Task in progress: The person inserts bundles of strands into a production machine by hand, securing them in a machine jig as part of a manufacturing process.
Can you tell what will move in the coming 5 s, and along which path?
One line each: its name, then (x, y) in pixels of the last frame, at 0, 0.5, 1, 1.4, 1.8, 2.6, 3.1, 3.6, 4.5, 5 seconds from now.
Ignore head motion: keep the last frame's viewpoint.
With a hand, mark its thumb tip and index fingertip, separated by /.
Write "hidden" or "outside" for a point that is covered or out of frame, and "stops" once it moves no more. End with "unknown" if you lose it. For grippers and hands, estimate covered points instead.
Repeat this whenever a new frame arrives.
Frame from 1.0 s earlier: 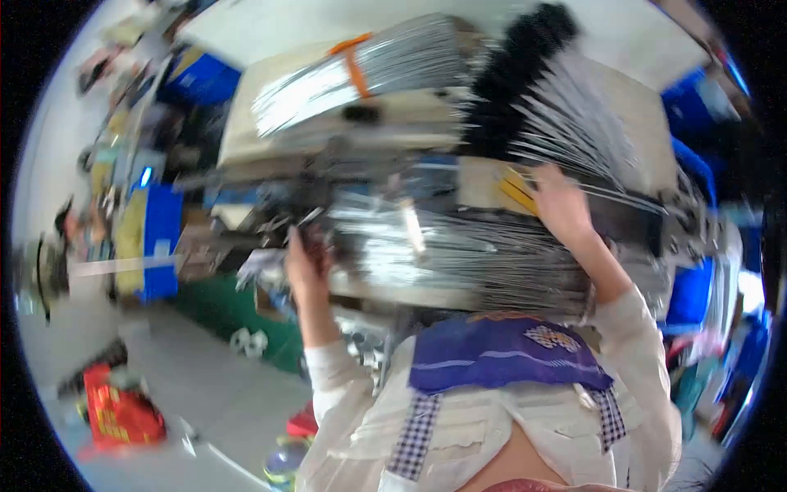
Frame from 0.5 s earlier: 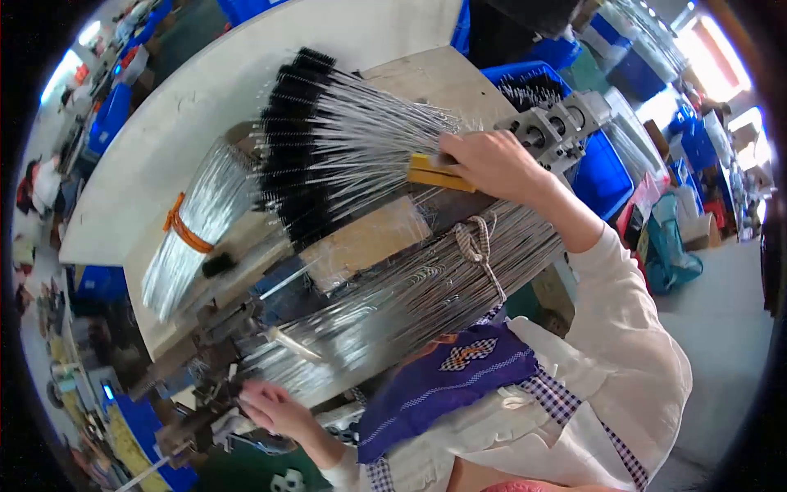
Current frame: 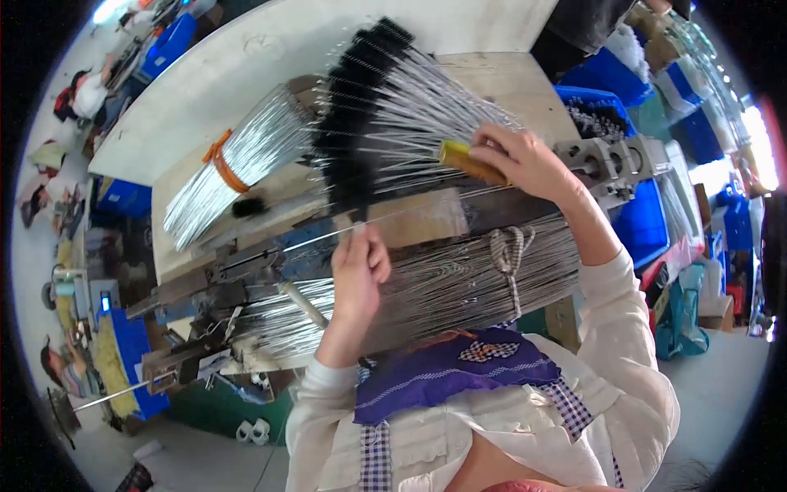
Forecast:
yellow bristle holder with black bristles: (472, 161) (346, 233) (359, 226) (352, 218) (352, 233) (308, 241) (317, 241) (303, 238) (319, 239) (318, 240)
small flat metal comb: hidden hidden (368, 168) (325, 268) (340, 225) (320, 232) (308, 236) (297, 259) hidden hidden
left hand: (366, 223)/(381, 240) (329, 241)/(349, 254) (300, 246)/(373, 210) (286, 263)/(339, 216) (287, 255)/(363, 226) (265, 265)/(317, 235) (261, 266)/(322, 235) stops
right hand: (471, 154)/(470, 147) (377, 233)/(351, 217) (383, 188)/(367, 159) (362, 275)/(327, 240) (359, 215)/(349, 207) (330, 260)/(319, 254) (328, 233)/(321, 226) (324, 252)/(316, 249) (324, 230)/(316, 221) (326, 230)/(321, 223)

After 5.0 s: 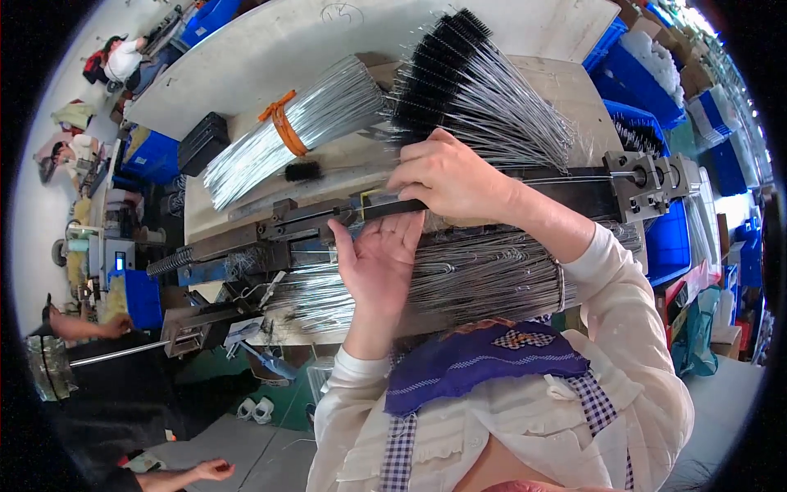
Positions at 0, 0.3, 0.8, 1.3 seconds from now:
yellow bristle holder with black bristles: (391, 205) (393, 201) (374, 202) (418, 215)
small flat metal comb: hidden (402, 172) (439, 209) (467, 237)
left hand: (326, 223)/(394, 197) (325, 224)/(393, 197) (325, 219)/(389, 211) (410, 232)/(422, 209)
right hand: (404, 196)/(398, 188) (422, 186)/(415, 165) (421, 223)/(414, 203) (502, 259)/(494, 233)

